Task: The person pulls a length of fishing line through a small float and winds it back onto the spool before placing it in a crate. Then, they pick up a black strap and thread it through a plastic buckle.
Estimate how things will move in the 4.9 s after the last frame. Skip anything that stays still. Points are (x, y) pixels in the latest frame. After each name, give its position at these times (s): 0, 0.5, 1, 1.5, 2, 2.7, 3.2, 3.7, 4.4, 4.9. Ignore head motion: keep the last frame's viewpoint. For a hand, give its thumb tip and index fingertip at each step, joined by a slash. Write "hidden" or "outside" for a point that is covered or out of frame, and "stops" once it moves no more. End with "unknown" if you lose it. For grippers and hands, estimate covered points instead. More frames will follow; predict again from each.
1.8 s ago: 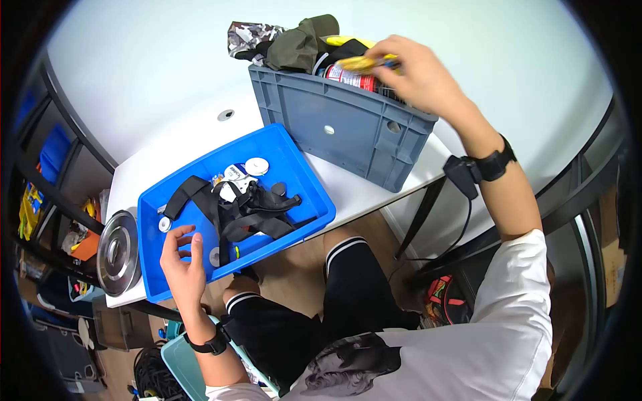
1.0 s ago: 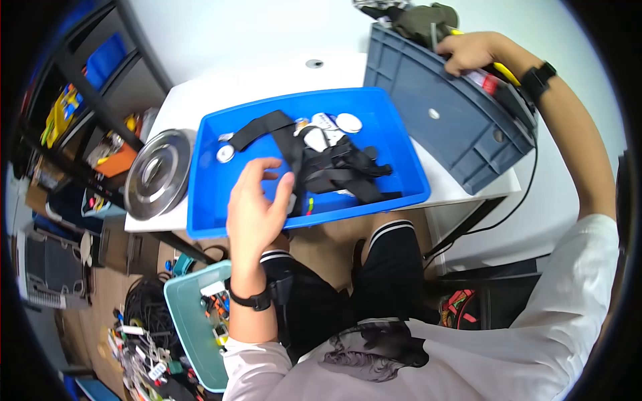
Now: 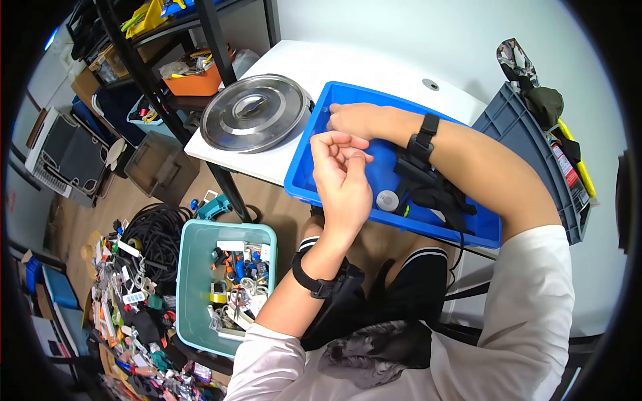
white fishing line spool with green label: (387, 200) (387, 200) (387, 200) (387, 200) (387, 200) (387, 200) (406, 193) (442, 164) (443, 184) (446, 180)
small yellow and red fishing float: (406, 211) (406, 211) hidden hidden hidden hidden (417, 199) (453, 147) (461, 181) (466, 204)
small silver metal piece: (355, 125) (370, 144) (389, 169) (210, 266) (230, 297) hidden hidden hidden hidden hidden
left hand: (358, 149)/(349, 138) (357, 149)/(347, 137) (393, 187)/(385, 164) (209, 276)/(207, 274) (219, 298)/(221, 299) (207, 241)/(209, 233) (411, 203)/(402, 178) (446, 178)/(453, 149) (457, 203)/(465, 164) (460, 201)/(456, 157)
right hand: (345, 138)/(339, 130) (344, 122)/(340, 117) (406, 195)/(397, 175) (439, 195)/(437, 184) unknown

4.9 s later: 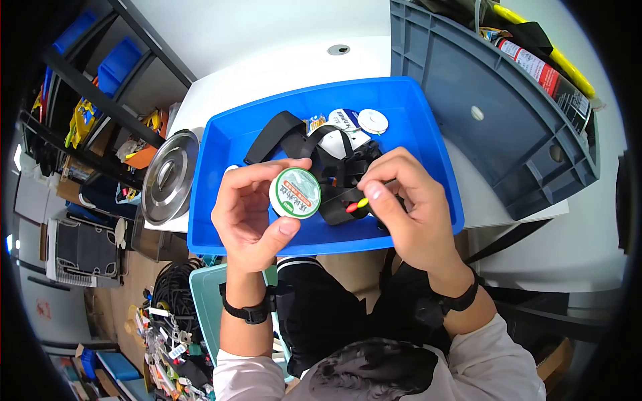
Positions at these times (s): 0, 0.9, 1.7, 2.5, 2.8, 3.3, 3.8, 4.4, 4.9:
white fishing line spool with green label: (296, 193) (328, 186) (277, 251) (264, 315) (269, 329) (267, 325) (257, 320) (293, 312) (375, 282)
small yellow and red fishing float: (357, 205) (356, 234) (358, 288) hidden hidden hidden (339, 374) (306, 376) (326, 328)
left hand: (301, 225)/(274, 167) (344, 221)/(312, 161) (308, 296)/(256, 253) (256, 363)/(251, 328) (259, 370)/(252, 340) (252, 374)/(247, 330) (226, 365)/(248, 326) (274, 362)/(276, 321) (345, 332)/(337, 307)
right hand: (368, 190)/(367, 188) (352, 211)/(345, 187) (365, 280)/(355, 274) outside outside outside (364, 377)/(356, 364) (358, 356)/(352, 335) (404, 323)/(392, 278)

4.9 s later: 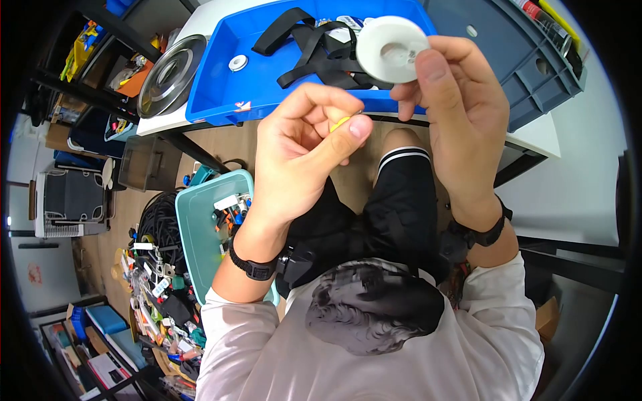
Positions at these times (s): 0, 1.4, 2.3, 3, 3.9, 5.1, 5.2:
white fishing line spool with green label: (392, 49) (353, 108) (375, 82) (360, 109) (347, 143) (334, 166) (334, 167)
small yellow and red fishing float: (339, 124) (326, 73) (315, 124) (325, 137) (320, 154) (315, 169) (315, 171)
left hand: (361, 124)/(352, 100) (361, 151)/(316, 66) (227, 104)/(266, 105) (256, 105)/(274, 59) (283, 112)/(298, 73) (336, 83)/(327, 70) (337, 84)/(333, 66)
right hand: (426, 62)/(407, 45) (368, 115)/(361, 91) (399, 79)/(383, 71) (370, 110)/(367, 88) (363, 137)/(339, 124) (347, 162)/(343, 117) (346, 162)/(343, 118)

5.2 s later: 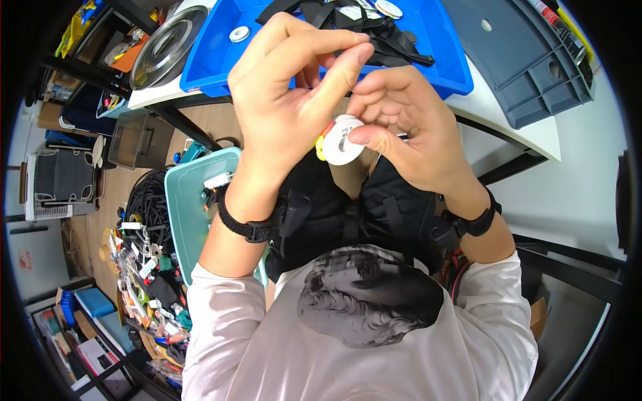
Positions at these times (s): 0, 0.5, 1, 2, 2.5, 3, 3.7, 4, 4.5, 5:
white fishing line spool with green label: (342, 139) (340, 154) (339, 157) (362, 100) (341, 66) (348, 67) (358, 70) (356, 72) (368, 79) (356, 72)
small yellow and red fishing float: (321, 142) (318, 158) (318, 161) (341, 88) (314, 58) (322, 61) (337, 53) (336, 55) (353, 61) (340, 56)
left hand: (354, 51)/(352, 31) (366, 62)/(367, 51) (377, 85)/(371, 68) (363, 112)/(346, 78) (340, 73)/(326, 37) (349, 78)/(341, 46) (352, 72)/(346, 41) (349, 73)/(346, 43) (363, 83)/(360, 49) (351, 70)/(347, 44)
right hand: (355, 136)/(356, 88) (353, 150)/(365, 97) (349, 153)/(333, 111) (388, 98)/(392, 86) (418, 87)/(434, 90) (388, 78)/(400, 59) (434, 69)/(427, 65) (424, 98)/(432, 82) (434, 84)/(446, 70) (403, 89)/(402, 78)

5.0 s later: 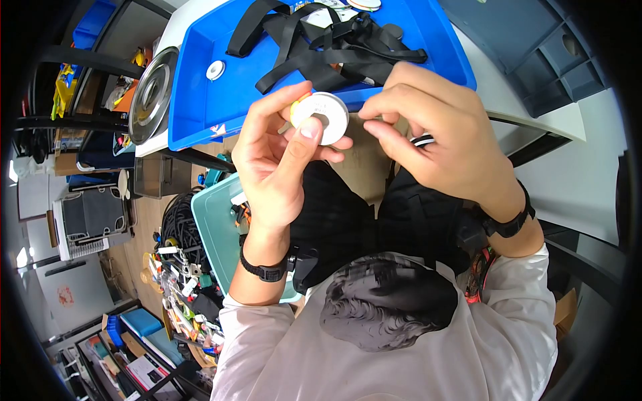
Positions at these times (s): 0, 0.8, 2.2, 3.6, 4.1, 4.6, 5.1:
white fishing line spool with green label: (320, 118) (319, 120) (341, 131) (346, 115) (345, 113) (365, 126) (453, 196)
small yellow and red fishing float: (296, 104) hidden hidden hidden hidden hidden (411, 222)
left hand: (311, 121)/(303, 84) (303, 118)/(296, 96) (334, 136)/(329, 98) (340, 131)/(309, 110) (343, 130)/(304, 93) (353, 153)/(326, 123) (375, 224)/(367, 202)
right hand: (382, 122)/(375, 113) (370, 150)/(375, 149) (389, 132)/(393, 112) (391, 129)/(399, 113) (382, 128)/(397, 118) (376, 143)/(386, 78) (458, 225)/(457, 165)

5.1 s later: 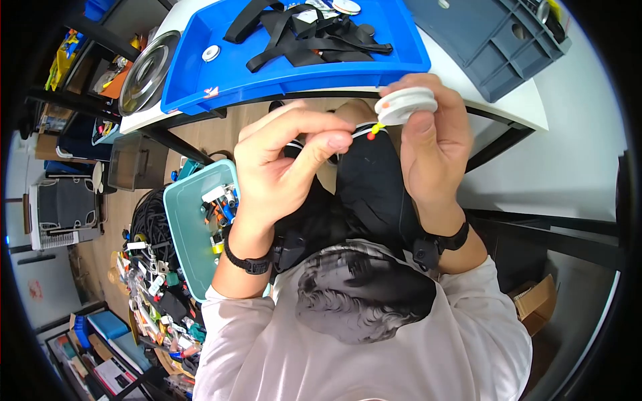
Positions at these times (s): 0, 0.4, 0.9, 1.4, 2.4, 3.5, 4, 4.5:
white fishing line spool with green label: (406, 105) (382, 144) (359, 203) (280, 165) (338, 107) (344, 123) (342, 128) (343, 108)
small yellow and red fishing float: (375, 130) (419, 165) (464, 207) (429, 159) (369, 96) (378, 107) (364, 110) (357, 101)
left hand: (345, 134)/(339, 120) (393, 180)/(372, 139) (354, 223)/(345, 199) (281, 173)/(272, 150) (334, 122)/(320, 100) (343, 148)/(339, 109) (341, 143)/(345, 119) (342, 129)/(341, 94)
right hand: (413, 124)/(407, 86) (402, 165)/(380, 137) (438, 205)/(434, 196) (335, 189)/(336, 178) (359, 105)/(356, 99) (364, 123)/(369, 106) (358, 117)/(358, 104) (360, 109)/(358, 105)

